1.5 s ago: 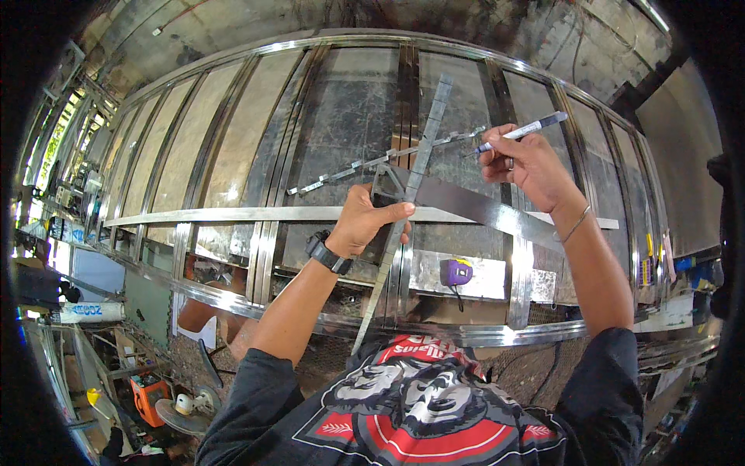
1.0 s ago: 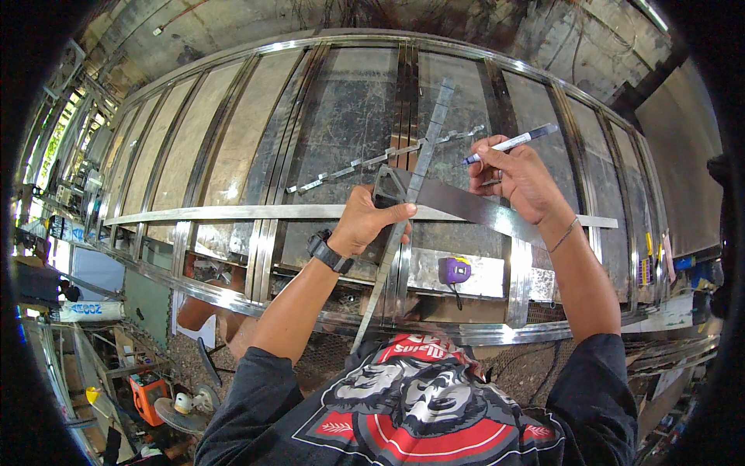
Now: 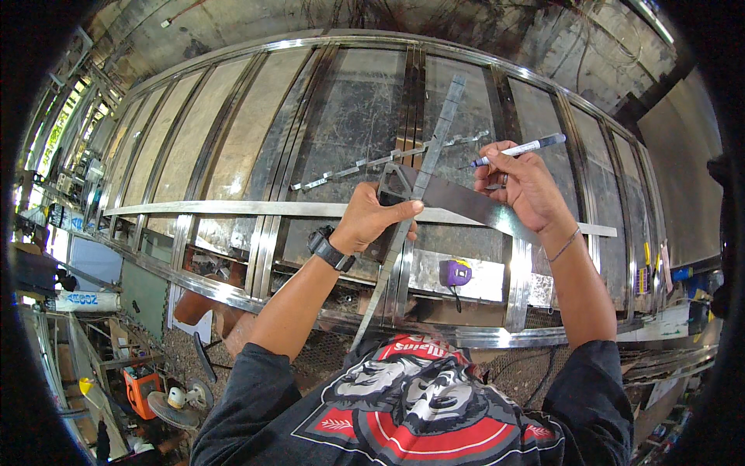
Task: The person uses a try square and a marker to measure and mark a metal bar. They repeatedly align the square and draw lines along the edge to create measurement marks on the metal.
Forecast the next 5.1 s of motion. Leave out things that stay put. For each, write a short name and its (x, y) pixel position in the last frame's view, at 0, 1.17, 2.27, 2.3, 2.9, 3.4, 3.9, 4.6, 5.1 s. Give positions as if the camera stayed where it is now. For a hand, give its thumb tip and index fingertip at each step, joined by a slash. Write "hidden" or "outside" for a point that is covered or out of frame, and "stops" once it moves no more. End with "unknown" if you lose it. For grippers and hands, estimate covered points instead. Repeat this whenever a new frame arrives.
steel try square with black handle: (438, 192) (438, 191) (447, 216) (448, 215) (447, 214) (440, 203) (437, 190) (429, 216) (420, 224)
white marker pen: (519, 150) (519, 148) (479, 150) (478, 149) (482, 156) (531, 189) (473, 175) (468, 172) (458, 181)
thin metal bar with marked lines: (413, 204) (414, 199) (421, 224) (421, 223) (421, 221) (416, 212) (416, 201) (410, 222) (405, 232)
left hand: (420, 208)/(414, 202) (422, 202)/(413, 199) (429, 229)/(421, 222) (430, 228)/(421, 221) (430, 224)/(420, 222) (424, 216)/(416, 212) (423, 201)/(419, 197) (409, 224)/(409, 220) (411, 236)/(406, 231)
right hand: (492, 149)/(484, 155) (490, 148)/(484, 153) (460, 153)/(452, 171) (460, 153)/(452, 171) (463, 157)/(456, 171) (490, 172)/(488, 173) (437, 164)/(450, 165) (436, 154)/(442, 161) (432, 161)/(436, 169)

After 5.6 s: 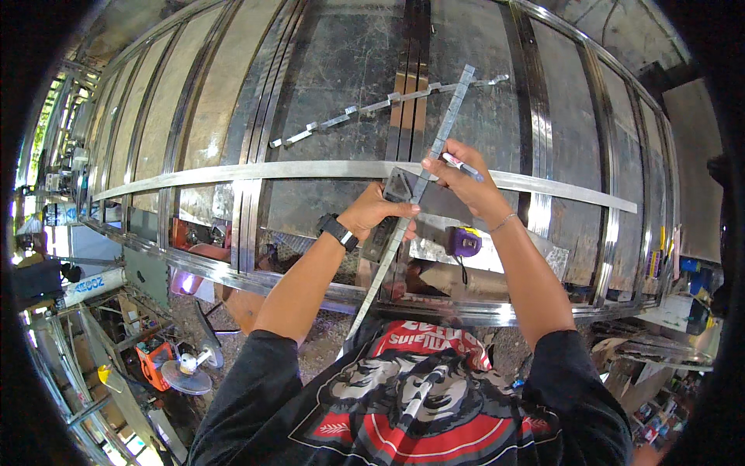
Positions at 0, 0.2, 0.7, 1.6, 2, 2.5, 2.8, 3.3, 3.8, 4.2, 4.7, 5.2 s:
steel try square with black handle: (426, 204) (437, 200) (443, 205) (446, 204) (446, 208) (442, 201) (438, 197) (441, 193) (458, 200) (450, 192) (436, 175) (426, 193)
white marker pen: (461, 167) (462, 171) (466, 174) (466, 176) (493, 195) (502, 245) (478, 292) (452, 247) (477, 183) (496, 190) (443, 267) (447, 140)
thin metal bar with marked lines: (410, 210) (416, 209) (415, 220) (418, 221) (414, 223) (408, 216) (403, 211) (406, 204) (428, 195) (417, 196) (407, 181) (416, 178)
left hand: (419, 210)/(416, 202) (422, 212)/(406, 187) (425, 222)/(412, 193) (428, 222)/(432, 200) (423, 225)/(427, 203) (417, 217)/(422, 195) (416, 211)/(420, 189) (413, 210)/(421, 184) (419, 212)/(428, 184) (419, 205)/(422, 177) (413, 183)/(413, 158) (420, 190)/(407, 159)
right hand: (425, 162)/(431, 164) (431, 166)/(437, 167) (436, 168)/(445, 175) (439, 171)/(451, 177) (477, 177)/(480, 170) (493, 226)/(501, 212) (467, 270)/(473, 254) (439, 237)/(432, 228) (485, 177)/(473, 173) (484, 176)/(470, 175) (436, 260)/(433, 273) (433, 160)/(444, 166)

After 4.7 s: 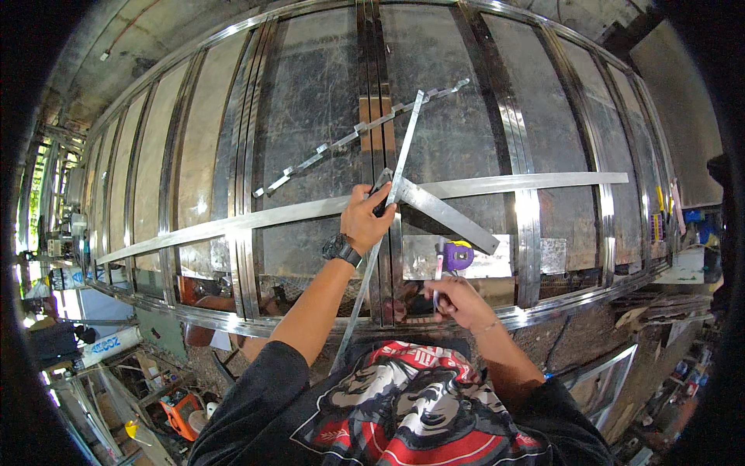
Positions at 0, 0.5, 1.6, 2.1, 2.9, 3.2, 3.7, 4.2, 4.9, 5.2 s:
steel try square with black handle: (414, 196) (410, 214) (513, 240) (468, 267) (474, 297) (507, 296) (442, 276) (450, 269) (432, 265) (452, 289)
white marker pen: (438, 284) (420, 158) (526, 164) (508, 237) (490, 253) (556, 278) (450, 253) (530, 305) (512, 318) (520, 338)
thin metal bar with marked lines: (388, 207) (398, 202) (288, 318) (357, 262) (388, 248) (400, 250) (397, 270) (400, 261) (404, 243) (402, 252)
left hand: (394, 208)/(389, 184) (403, 213)/(384, 186) (265, 341)/(258, 339) (247, 283)/(246, 260) (409, 244)/(410, 231) (413, 249)/(408, 252) (422, 277)/(431, 250) (424, 269)/(408, 263) (407, 236)/(406, 242) (408, 243)/(402, 264)
right hand: (430, 278)/(430, 292) (411, 181)/(423, 185) (498, 179)/(507, 176) (477, 238)/(489, 251) (468, 272)/(488, 280) (511, 276)/(526, 286) (441, 261)/(460, 269) (508, 285)/(521, 285) (482, 317)/(495, 332) (485, 339)/(497, 355)

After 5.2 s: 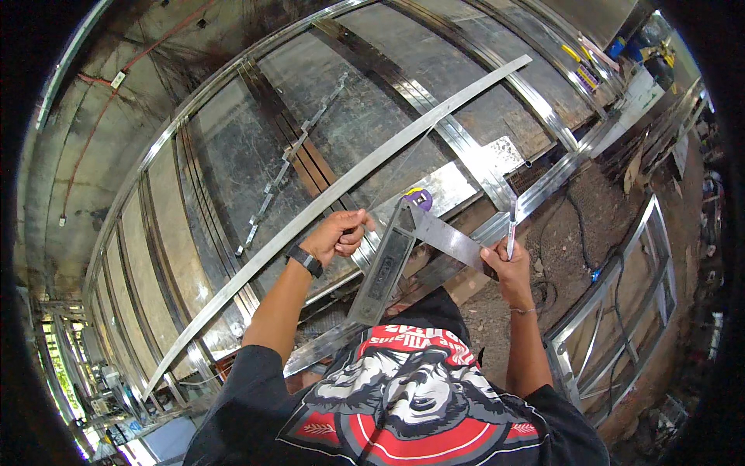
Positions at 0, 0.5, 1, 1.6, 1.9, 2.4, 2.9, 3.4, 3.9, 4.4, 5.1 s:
steel try square with black handle: (424, 226) (407, 234) (400, 212) (400, 235) (402, 235) (412, 223) (433, 226) (407, 236) (406, 248) (405, 259) (420, 261)
white marker pen: (511, 228) (501, 236) (483, 224) (480, 251) (474, 250) (492, 255) (506, 265) (471, 250) (466, 260) (454, 277) (454, 217)
thin metal bar with marked lines: (361, 219) (358, 219) (360, 244) (360, 253) (371, 243) (370, 244) (370, 244) (366, 251) (369, 259) (371, 268) (389, 265)
left hand: (361, 210)/(369, 230) (365, 214)/(363, 228) (362, 211)/(378, 225) (367, 219)/(374, 217) (375, 234)/(379, 223) (377, 219)/(377, 224) (379, 230)/(375, 212) (376, 237)/(363, 202) (385, 254)/(377, 239) (395, 249)/(379, 233) (411, 256)/(395, 231)
right hand: (482, 250)/(503, 258) (472, 258)/(493, 265) (460, 245)/(481, 257) (458, 275)/(471, 281) (449, 273)/(467, 283) (460, 269)/(474, 279) (482, 283)/(492, 291) (447, 269)/(466, 280) (445, 279)/(460, 289) (444, 291)/(450, 296) (424, 235)/(444, 242)

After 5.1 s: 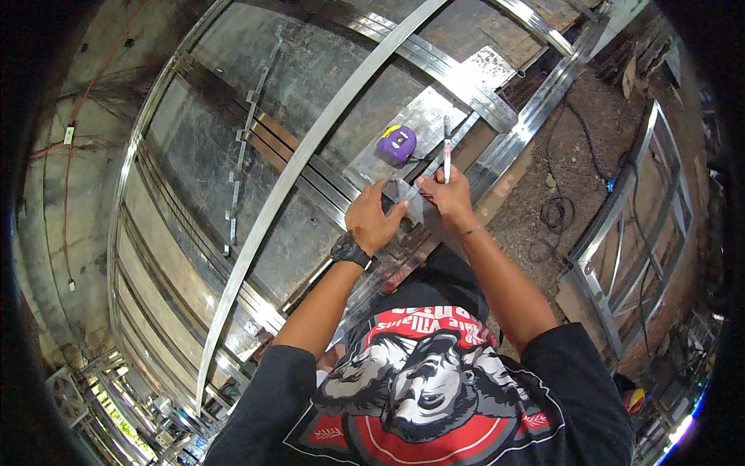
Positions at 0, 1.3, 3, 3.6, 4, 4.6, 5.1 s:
white marker pen: (447, 150) (442, 153) (477, 229) (436, 200) stops
left hand: (407, 206)/(382, 181) (399, 217)/(384, 177) (398, 227)/(384, 185) stops
right hand: (417, 178)/(441, 182) (417, 183)/(437, 187) (478, 214)/(476, 220) (439, 190)/(426, 192) stops

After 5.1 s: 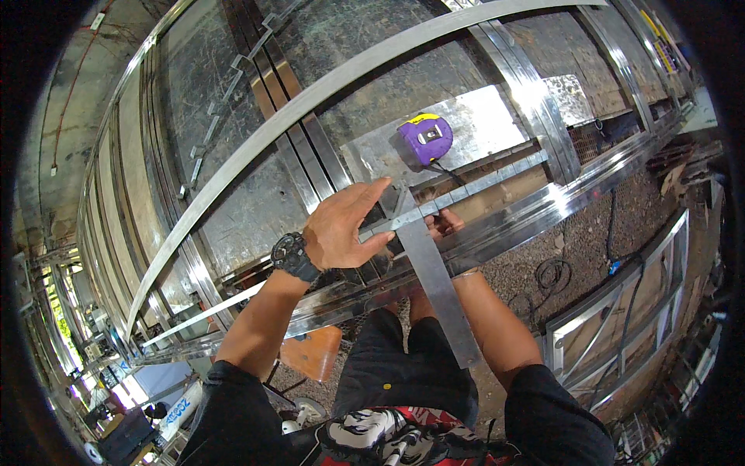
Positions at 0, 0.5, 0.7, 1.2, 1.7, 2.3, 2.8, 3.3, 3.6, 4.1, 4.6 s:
white marker pen: (439, 221) (435, 218) (437, 216) (511, 275) (482, 336) (486, 330) (488, 329) (482, 329) stops
left hand: (382, 238)/(386, 179) (383, 236)/(387, 178) (383, 237)/(385, 179) (385, 235)/(388, 178) (391, 240)/(382, 177) (381, 244)/(364, 196) (402, 241)/(382, 183) (387, 242)/(365, 197) (393, 241)/(370, 198) (397, 240)/(373, 196) (394, 236)/(376, 194)
right hand: (447, 207)/(430, 209) (444, 209)/(434, 214) (449, 211)/(437, 213) (503, 264)/(493, 261) (462, 312)/(462, 306) (467, 309)/(466, 304) (469, 308)/(470, 301) (465, 309)/(464, 304) stops

